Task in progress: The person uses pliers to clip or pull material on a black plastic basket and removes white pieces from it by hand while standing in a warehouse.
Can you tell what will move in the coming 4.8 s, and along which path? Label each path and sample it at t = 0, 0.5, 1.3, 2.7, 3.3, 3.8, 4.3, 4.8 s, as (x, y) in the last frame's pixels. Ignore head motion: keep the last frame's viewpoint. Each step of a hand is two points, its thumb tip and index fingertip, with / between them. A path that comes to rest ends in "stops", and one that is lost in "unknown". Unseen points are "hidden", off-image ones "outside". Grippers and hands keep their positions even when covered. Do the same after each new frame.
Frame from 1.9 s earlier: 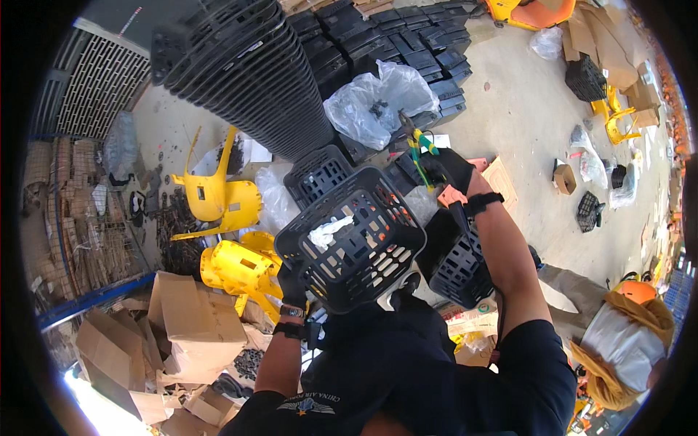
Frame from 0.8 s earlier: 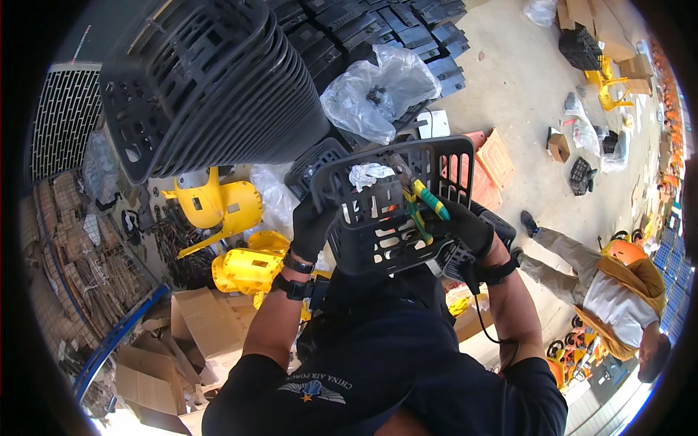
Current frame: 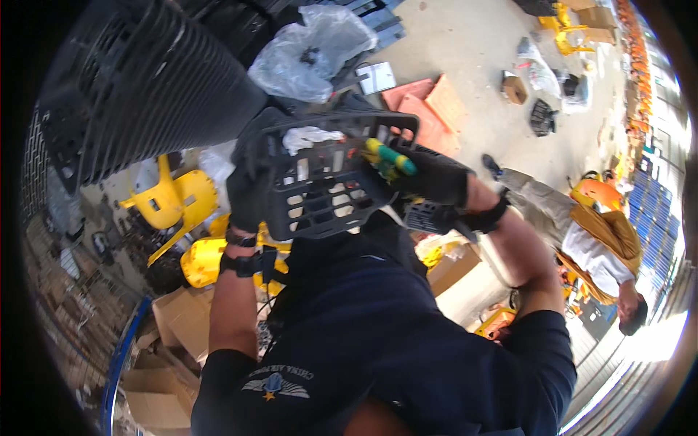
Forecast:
black plastic basket: (325, 174) (334, 207) (335, 179) (336, 208) (337, 196) (345, 191) (352, 195) (354, 213)
green and yellow pliers: (380, 156) (396, 190) (367, 167) (374, 205) (365, 184) (358, 176) (355, 188) (392, 189)
crumpled white scrap: (309, 137) (334, 186) (336, 171) (341, 211) (343, 197) (364, 187) (377, 195) (370, 215)
left hand: (269, 169)/(277, 154) (282, 189)/(284, 181) (274, 180)/(276, 172) (280, 197)/(280, 180) (279, 196)/(280, 182) (288, 194)/(289, 185) (292, 199)/(296, 195) (298, 209)/(299, 201)
right hand: (401, 154)/(378, 151) (410, 218)/(392, 192) (385, 198)/(371, 180) (387, 231)/(375, 209) (385, 211)/(370, 190) (374, 206)/(361, 189) (374, 217)/(359, 200) (413, 222)/(393, 186)

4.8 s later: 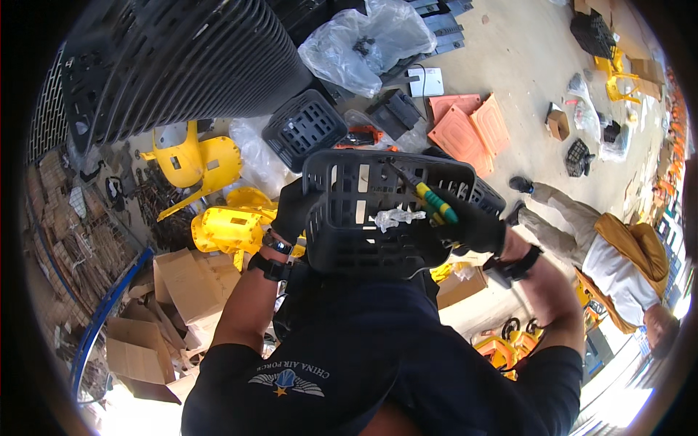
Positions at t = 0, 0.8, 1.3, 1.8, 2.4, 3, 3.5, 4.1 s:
black plastic basket: (380, 213) (336, 174) (329, 170) (386, 200) (408, 236) (405, 241) (387, 250) (357, 218)
green and yellow pliers: (425, 196) (411, 88) (412, 91) (411, 194) (437, 221) (438, 224) (430, 244) (408, 219)
crumpled white scrap: (395, 218) (349, 174) (346, 169) (392, 206) (411, 233) (411, 237) (397, 250) (368, 221)
left hand: (323, 195)/(326, 188) (294, 183)/(291, 168) (283, 193)/(283, 181) (328, 193)/(332, 177) (358, 232)/(355, 219) (348, 238)/(345, 229) (337, 236)/(339, 223) (304, 213)/(305, 204)
right hand: (439, 235)/(426, 194) (420, 118)/(411, 87) (425, 109)/(413, 98) (424, 224)/(416, 189) (451, 251)/(443, 208) (445, 257)/(439, 213) (438, 269)/(430, 230) (412, 253)/(412, 212)

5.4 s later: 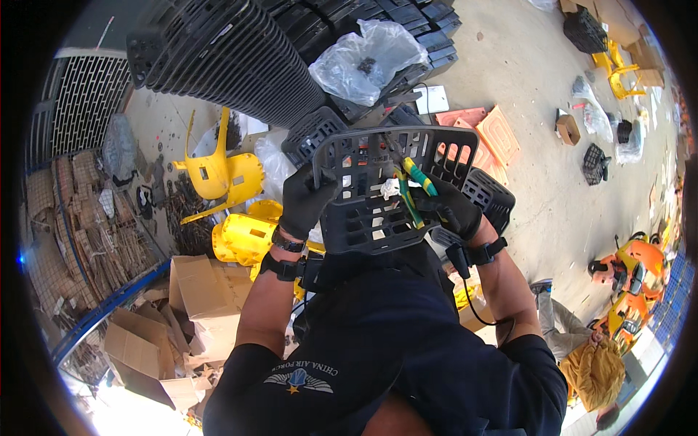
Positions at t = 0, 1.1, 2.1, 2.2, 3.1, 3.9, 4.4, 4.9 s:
black plastic basket: (387, 187) (402, 219) (371, 172) (365, 167) (383, 185) (388, 188) (400, 190) (404, 180)
green and yellow pliers: (408, 174) (426, 210) (386, 229) (403, 192) (402, 173) (417, 184) (427, 186) (428, 175)
crumpled white scrap: (392, 189) (400, 219) (379, 177) (370, 174) (383, 190) (386, 190) (402, 203) (412, 196)
left hand: (335, 184)/(335, 174) (350, 202)/(347, 195) (317, 165)/(318, 151) (310, 162)/(312, 148) (332, 180)/(331, 164) (345, 196)/(336, 184) (348, 187)/(344, 177) (347, 168)/(348, 156)
right hand: (420, 206)/(413, 174) (432, 235)/(426, 200) (403, 253)/(393, 224) (414, 229)/(408, 192) (410, 200)/(406, 173) (424, 220)/(415, 186) (440, 224)/(428, 181) (435, 208)/(421, 172)

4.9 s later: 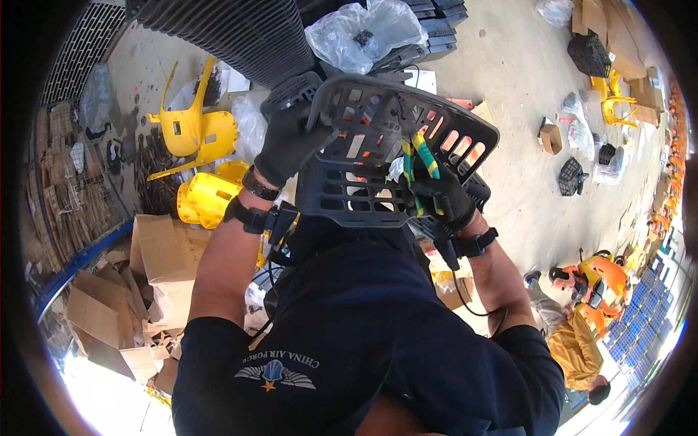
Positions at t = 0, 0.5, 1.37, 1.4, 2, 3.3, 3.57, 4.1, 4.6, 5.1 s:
black plastic basket: (390, 150) (394, 145) (393, 139) (394, 139) (378, 151) (389, 147) (374, 115) (353, 69) (358, 84) (359, 94)
green and yellow pliers: (414, 150) (418, 150) (386, 148) (386, 147) (380, 161) (521, 194) (499, 211) (431, 140) (417, 130) (408, 140)
crumpled white scrap: (397, 168) (406, 159) (441, 172) (442, 172) (432, 185) (439, 173) (427, 140) (407, 85) (403, 88) (407, 103)
left hand: (333, 129)/(335, 117) (337, 128)/(340, 115) (321, 147)/(324, 135) (321, 147)/(323, 135) (310, 160)/(310, 156) (331, 143)/(331, 144) (309, 120)/(315, 120) (292, 79)/(291, 76) (303, 93)/(296, 80) (304, 96)/(300, 85)
right hand: (418, 184)/(408, 146) (416, 190)/(422, 148) (403, 181)/(386, 145) (402, 183)/(387, 146) (386, 205)/(368, 182) (515, 228)/(520, 193) (496, 234)/(498, 208) (434, 164)/(435, 140) (423, 143)/(417, 135) (414, 171)/(411, 157)

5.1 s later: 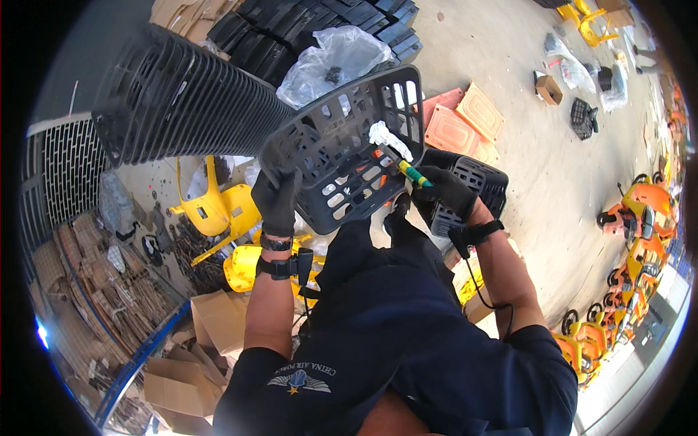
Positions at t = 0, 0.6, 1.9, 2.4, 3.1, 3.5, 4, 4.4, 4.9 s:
black plastic basket: (342, 148) (343, 123) (367, 133) (376, 140) (331, 130) (310, 103) (320, 69) (305, 68) (406, 176)
green and yellow pliers: (406, 168) (462, 162) (508, 141) (438, 175) (464, 196) (430, 228) (434, 243) (426, 243) (470, 262)
crumpled white scrap: (388, 138) (421, 112) (429, 147) (424, 145) hidden hidden hidden hidden hidden
left hand: (296, 171)/(289, 162) (284, 177)/(290, 171) (300, 168)/(294, 148) (309, 174)/(306, 155) (275, 158)/(272, 147) (286, 115)/(277, 105) (331, 112)/(316, 90) (312, 108)/(308, 98) (376, 207)/(379, 203)
right hand: (422, 195)/(415, 181) (447, 189)/(445, 180) (507, 175)/(509, 148) (452, 192)/(441, 158) (467, 219)/(465, 194) (431, 243)/(432, 224) (431, 258)/(436, 239) (423, 257)/(430, 240) (468, 278)/(468, 262)

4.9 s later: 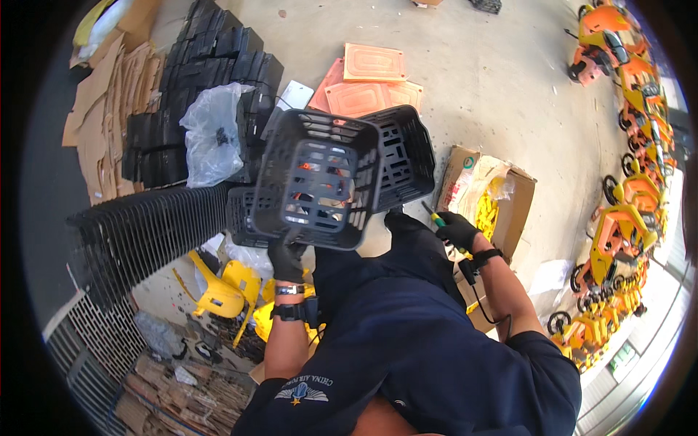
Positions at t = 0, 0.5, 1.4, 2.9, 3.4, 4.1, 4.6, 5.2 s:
black plastic basket: (318, 180) (393, 158) stops
green and yellow pliers: (435, 217) (489, 226) (456, 240) (400, 311) (461, 344) (428, 377) (436, 370) (400, 336)
black plastic basket: hidden hidden hidden hidden (436, 289) (436, 340) (412, 293) (347, 132)
left hand: (294, 230)/(296, 224) (376, 223)/(383, 228) (293, 281)/(295, 287) (375, 250)/(374, 249) (453, 316)/(451, 309) (350, 324)/(383, 303) (316, 279)/(330, 270) (306, 165)/(318, 160)
right hand: (441, 235)/(436, 218) (492, 238)/(489, 226) (459, 253)/(460, 246) (389, 322)/(393, 318) (425, 351)/(439, 340) (392, 396)/(415, 367) (412, 390)/(426, 359) (391, 344)/(391, 335)

